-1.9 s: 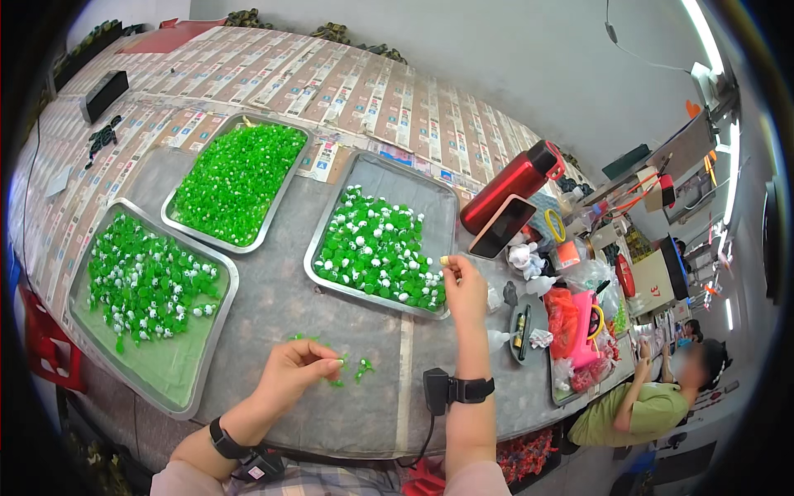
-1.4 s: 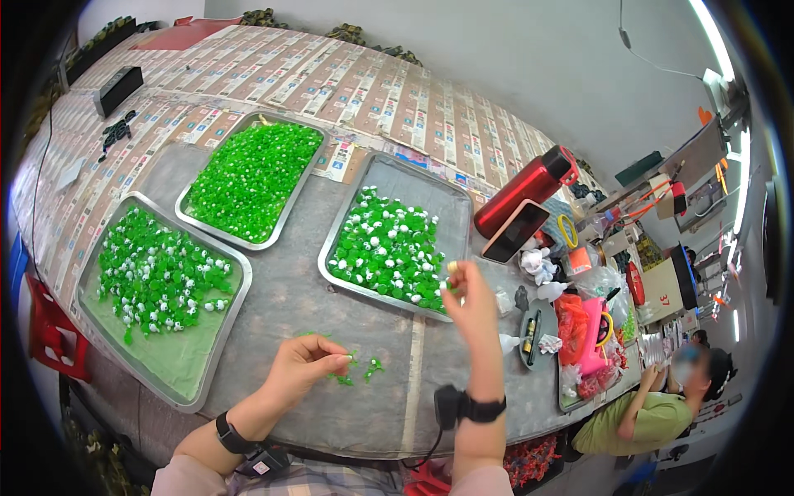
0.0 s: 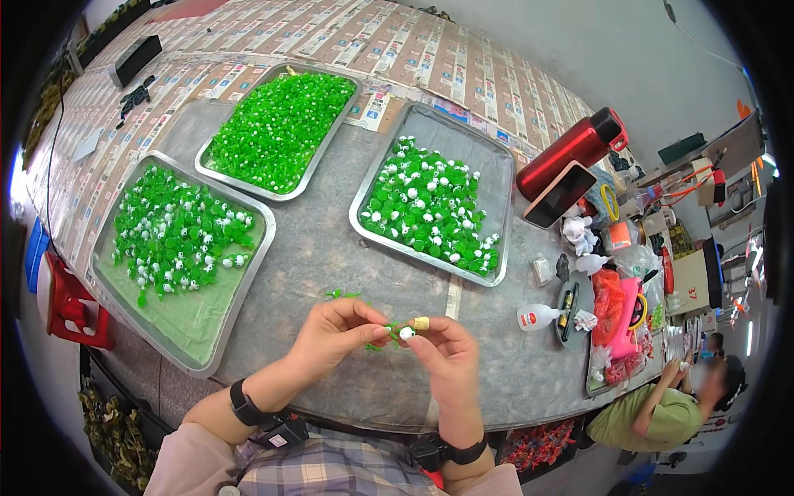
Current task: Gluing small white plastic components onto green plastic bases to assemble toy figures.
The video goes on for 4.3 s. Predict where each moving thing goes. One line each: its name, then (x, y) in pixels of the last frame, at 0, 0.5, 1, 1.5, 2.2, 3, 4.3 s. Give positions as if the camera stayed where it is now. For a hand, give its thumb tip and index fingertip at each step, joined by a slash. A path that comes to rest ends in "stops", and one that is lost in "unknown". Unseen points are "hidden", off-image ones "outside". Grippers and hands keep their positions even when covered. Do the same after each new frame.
small green plastic sprig: (392, 330) (399, 343) (396, 340) (396, 339) (400, 352) (399, 352) hidden
white figure on green base: (407, 334) (405, 336) (409, 336) (408, 339) (407, 349) (406, 350) hidden
left hand: (379, 330)/(383, 325) (388, 347)/(389, 339) (386, 344)/(386, 337) (386, 344)/(386, 337) (390, 355)/(391, 347) (390, 356)/(389, 347) (378, 337)/(387, 328)
right hand: (413, 341)/(416, 322) (413, 338)/(409, 322) (417, 342)/(422, 324) (416, 346)/(420, 330) (412, 353)/(407, 336) (412, 352)/(407, 339) (561, 331)/(583, 326)

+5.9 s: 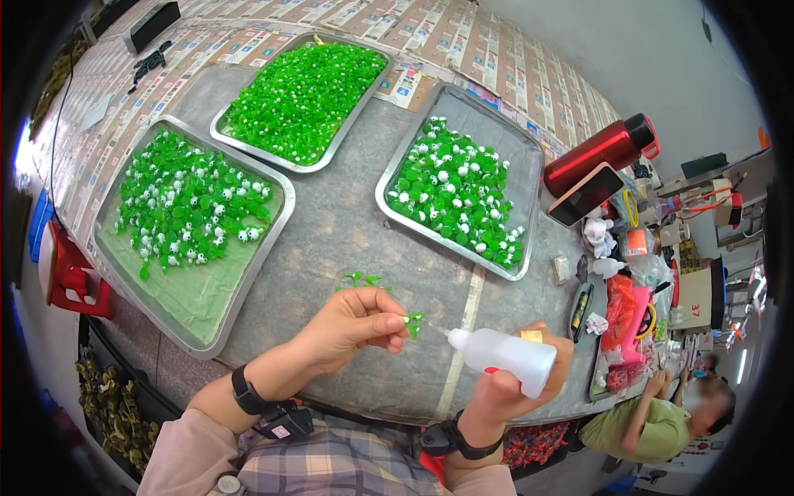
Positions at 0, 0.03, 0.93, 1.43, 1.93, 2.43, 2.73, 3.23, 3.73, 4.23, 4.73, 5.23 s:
white plastic glue bottle: (506, 358) (506, 358) (498, 360) (576, 312) (570, 317) (562, 323) stops
small green plastic sprig: (411, 320) (411, 320) (410, 322) (403, 315) (402, 313) (410, 321) (409, 320) (409, 317) (413, 323) (415, 338) (420, 348) (422, 349)
white figure on green base: hidden hidden hidden hidden hidden (457, 300) (417, 322) (419, 321) (424, 326) (420, 336) (424, 345) (427, 347)
left hand: (397, 319)/(398, 319) (397, 318)/(398, 319) (395, 324)/(400, 314) (391, 315)/(392, 307) (390, 313)/(391, 304) (394, 321)/(400, 315) (398, 318)/(401, 312) (399, 314)/(402, 312) (401, 322)/(403, 316) (405, 339)/(406, 331) (413, 352)/(412, 343) (414, 353)/(413, 344)
right hand: (463, 386)/(524, 341) (469, 386)/(527, 341) (481, 386)/(520, 343) (566, 312)/(579, 301) (540, 245)/(546, 230) (459, 310)/(463, 289) (421, 335)/(423, 311) (423, 333)/(427, 312) (430, 336)/(436, 316) (427, 342)/(425, 322) (431, 350)/(427, 329) (438, 348)/(436, 319)

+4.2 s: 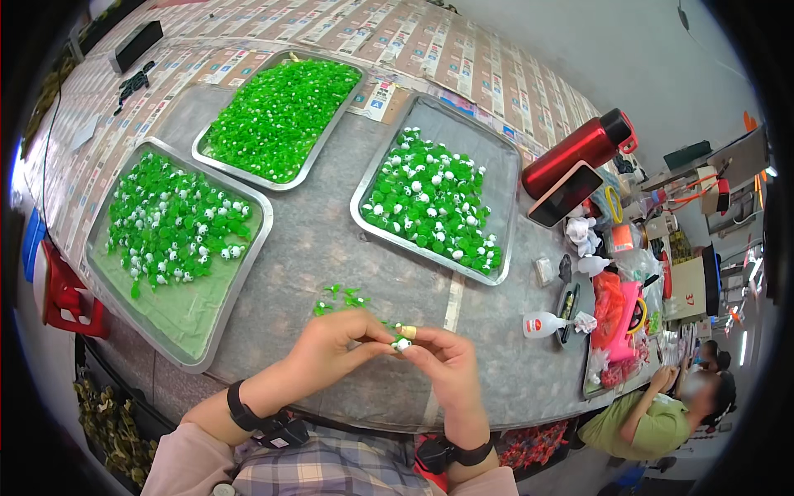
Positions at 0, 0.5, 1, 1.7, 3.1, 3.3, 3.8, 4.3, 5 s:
white figure on green base: (402, 345) (406, 353) (408, 355) (412, 350) (192, 308) stops
left hand: (384, 348)/(384, 340) (393, 360)/(391, 352) (393, 361)/(392, 352) (394, 356)/(390, 350) (368, 332)/(367, 314) (386, 340)/(385, 327) (404, 338)/(406, 325) (415, 337)/(413, 319) (422, 373)/(424, 363)
right hand: (407, 350)/(404, 331) (412, 357)/(407, 337) (418, 355)/(415, 327) (426, 352)/(416, 340) (404, 319)/(417, 308) (392, 325)/(412, 314) (408, 325)/(420, 313) (438, 319)/(441, 306) (431, 319)/(437, 302)

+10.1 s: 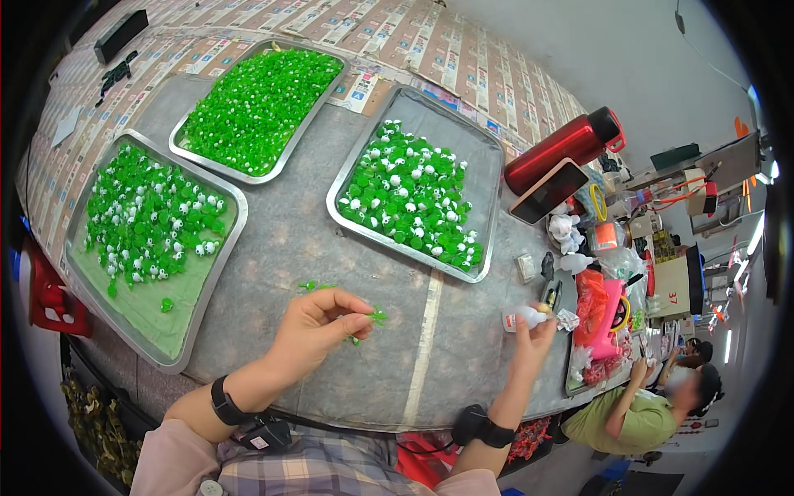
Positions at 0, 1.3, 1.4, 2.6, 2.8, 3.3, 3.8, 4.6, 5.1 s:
small green plastic sprig: (377, 317) (396, 326) (396, 325) (402, 335) (401, 335) (403, 333) (385, 323) (377, 333) (380, 342)
white figure on green base: hidden hidden hidden hidden hidden hidden (405, 326) (385, 338) (388, 343)
left hand: (365, 320)/(369, 313) (381, 325)/(391, 323) (381, 325)/(391, 322) (387, 330)/(396, 329) (387, 331)/(396, 330) (388, 331)/(398, 329) (368, 319)/(374, 311) (367, 337)/(369, 331) (371, 345)/(372, 336)
right hand: (530, 318)/(548, 307) (403, 332)/(413, 300) (403, 333)/(413, 301) (415, 334)/(416, 322) (415, 332)/(417, 325) (411, 331)/(413, 325) (407, 334)/(417, 317) (393, 344)/(392, 326) (397, 345)/(390, 324)

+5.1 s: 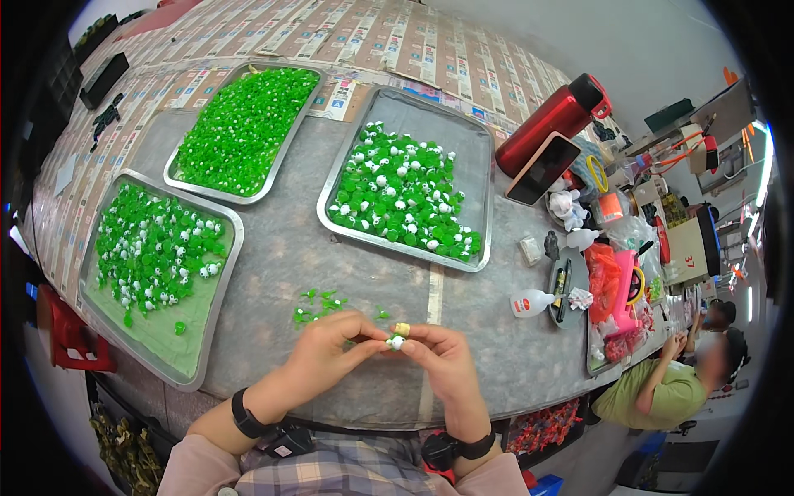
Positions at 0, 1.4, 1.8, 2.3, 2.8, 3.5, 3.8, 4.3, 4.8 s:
white plastic glue bottle: (528, 303) (528, 303) (528, 303) (528, 303) (518, 311) (455, 343) (449, 342) (470, 342) (459, 342)
small green plastic sprig: hidden hidden (384, 346) (366, 314) (365, 323) stops
left hand: (380, 345)/(380, 337) (287, 316)/(282, 296) (377, 333)/(393, 331) (358, 312)/(366, 304) (357, 323)/(361, 317) (357, 320)/(363, 318) (356, 321)/(363, 319) (360, 323)/(361, 324) (358, 325)/(361, 317)
right hand: (406, 343)/(399, 324) (389, 307)/(400, 303) (390, 334)/(400, 326) (552, 312)/(563, 308) (516, 326)/(526, 298) (426, 374)/(476, 327) (423, 374)/(472, 326) (455, 367)/(491, 323) (444, 363)/(478, 324)

